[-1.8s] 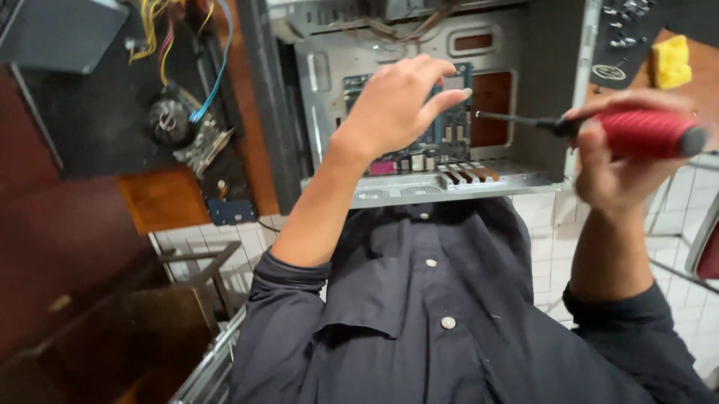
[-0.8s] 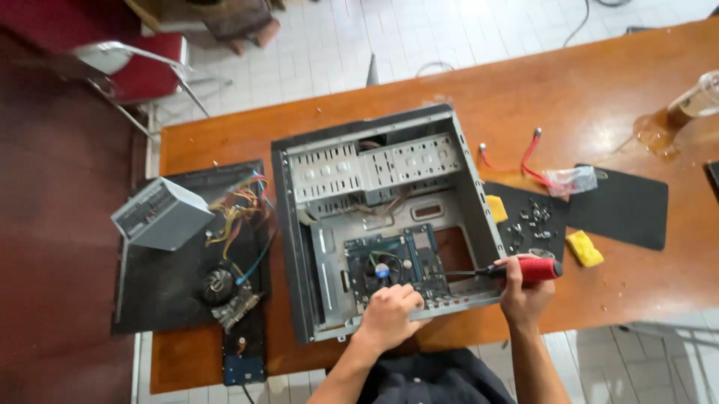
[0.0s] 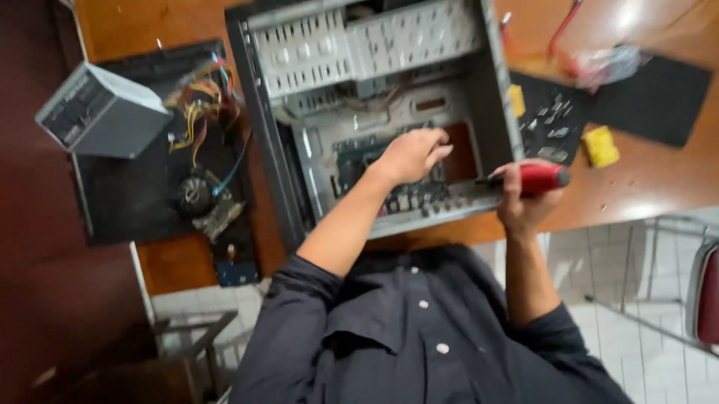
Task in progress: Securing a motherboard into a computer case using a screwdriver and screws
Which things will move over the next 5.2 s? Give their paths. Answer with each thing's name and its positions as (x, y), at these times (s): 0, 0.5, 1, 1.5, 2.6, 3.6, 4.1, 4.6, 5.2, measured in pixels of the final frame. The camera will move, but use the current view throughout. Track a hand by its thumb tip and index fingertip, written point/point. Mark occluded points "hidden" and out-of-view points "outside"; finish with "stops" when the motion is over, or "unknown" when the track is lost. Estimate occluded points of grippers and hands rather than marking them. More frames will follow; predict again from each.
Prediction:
red-handled screwdriver: (527, 178) (506, 179) (504, 176) (510, 178) (557, 191) (493, 173) (512, 173) (500, 173) (495, 173)
left hand: (450, 150)/(445, 141) (459, 161)/(460, 171) (464, 161)/(461, 174) (432, 137)/(459, 126) (375, 79)/(377, 105) (372, 76)/(375, 63) (451, 127)/(467, 165) (468, 136)/(472, 178) (466, 134)/(469, 176)
right hand: (513, 166)/(524, 167) (487, 168)/(497, 166) (483, 168)/(494, 166) (490, 165)/(499, 164) (540, 176)/(574, 174) (475, 163)/(497, 153) (494, 162)/(499, 164) (480, 164)/(493, 162) (476, 168)/(491, 163)

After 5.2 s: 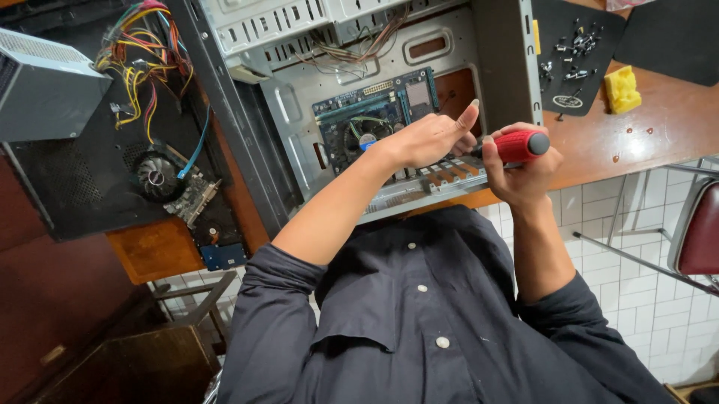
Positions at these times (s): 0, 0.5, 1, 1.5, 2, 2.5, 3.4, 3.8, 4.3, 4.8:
red-handled screwdriver: (509, 146) (503, 141) (506, 141) (498, 137) (491, 147) (503, 149) (498, 163) (488, 162) (504, 157) (489, 166)
left hand: (478, 104)/(477, 146) (463, 160)/(476, 145) (468, 159)/(472, 151) (467, 150)/(471, 143) (480, 146)/(476, 144) (469, 107)/(433, 137) (466, 112)/(437, 126) (462, 111)/(441, 119) (456, 102)/(435, 110) (454, 105)/(433, 112)
right hand: (487, 140)/(505, 132) (473, 142)/(504, 136) (492, 151)/(502, 128) (502, 154)/(513, 114) (519, 152)/(522, 142) (551, 148)/(544, 153) (489, 175)/(536, 165) (495, 173)/(515, 162) (494, 167)/(544, 159) (487, 180)/(527, 169)

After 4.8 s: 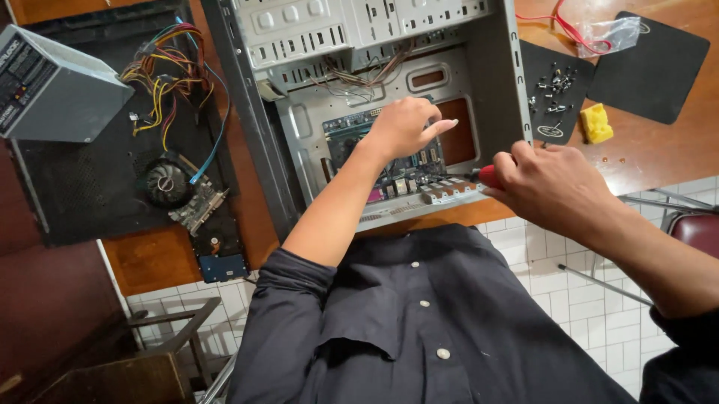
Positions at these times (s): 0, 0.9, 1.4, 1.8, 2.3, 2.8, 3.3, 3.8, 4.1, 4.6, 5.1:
left hand: (453, 123)/(433, 131) (425, 137)/(420, 115) (425, 126)/(414, 101) (424, 131)/(408, 113) (424, 131)/(406, 117) (424, 132)/(409, 111) (425, 132)/(410, 112) (424, 132)/(409, 112) (424, 132)/(409, 113) (423, 131)/(407, 120) (424, 132)/(405, 120)
right hand: (485, 187)/(520, 178) (497, 173)/(495, 170) (516, 170)/(494, 162) (474, 184)/(503, 171) (509, 175)/(494, 173) (493, 175)/(504, 163) (507, 171)/(496, 170) (503, 165)/(501, 156) (489, 173)/(502, 168) (503, 169)/(508, 165) (497, 183)/(497, 176)

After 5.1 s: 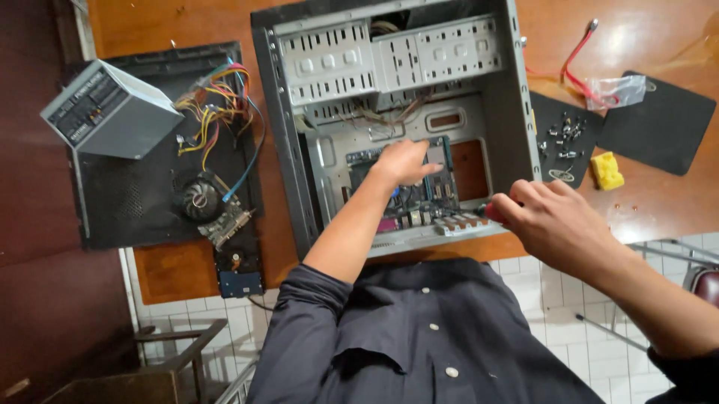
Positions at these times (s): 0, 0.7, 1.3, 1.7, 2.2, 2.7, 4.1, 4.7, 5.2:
right hand: (506, 217)/(506, 211) (491, 224)/(520, 215) (534, 214)/(499, 209) (507, 207)/(515, 209) (506, 206)/(507, 202) (507, 205)/(515, 196) (498, 204)/(514, 200) (506, 206)/(519, 203) (496, 208)/(520, 210)

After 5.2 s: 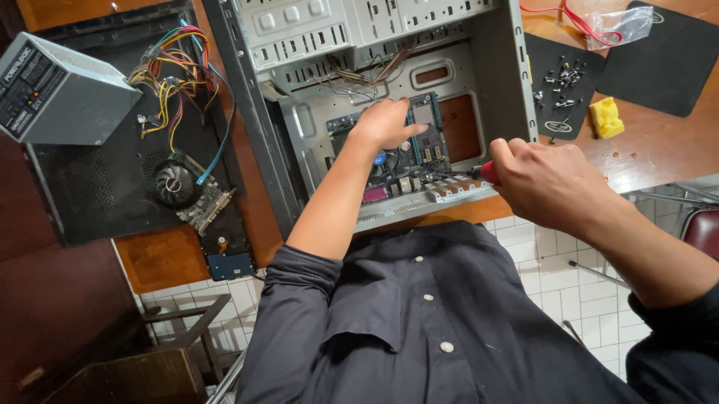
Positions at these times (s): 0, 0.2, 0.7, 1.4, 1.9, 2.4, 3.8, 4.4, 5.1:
red-handled screwdriver: (489, 172) (488, 175) (485, 177) (485, 182) (479, 178) (478, 183) (479, 185) (486, 175) (489, 172)
right hand: (488, 171)/(514, 171) (482, 184)/(517, 174) (478, 185)/(515, 177) (477, 190)/(512, 182) (481, 182)/(501, 182) (466, 202)/(509, 197) (477, 204)/(501, 183) (474, 191)/(514, 176) (491, 170)/(512, 168)

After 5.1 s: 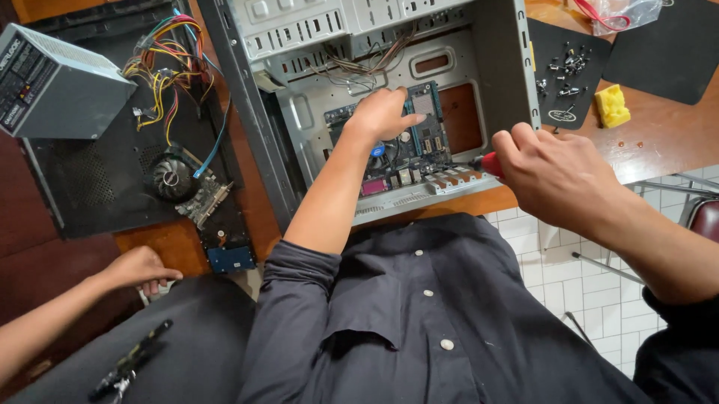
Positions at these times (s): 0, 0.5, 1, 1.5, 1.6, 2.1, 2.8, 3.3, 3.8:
right hand: (493, 161)/(515, 158) (497, 160)/(512, 152) (490, 164)/(513, 149) (493, 160)/(517, 148) (495, 160)/(513, 153) (486, 162)/(507, 152) (477, 177)/(514, 154) (486, 165)/(527, 154) (506, 160)/(511, 153)

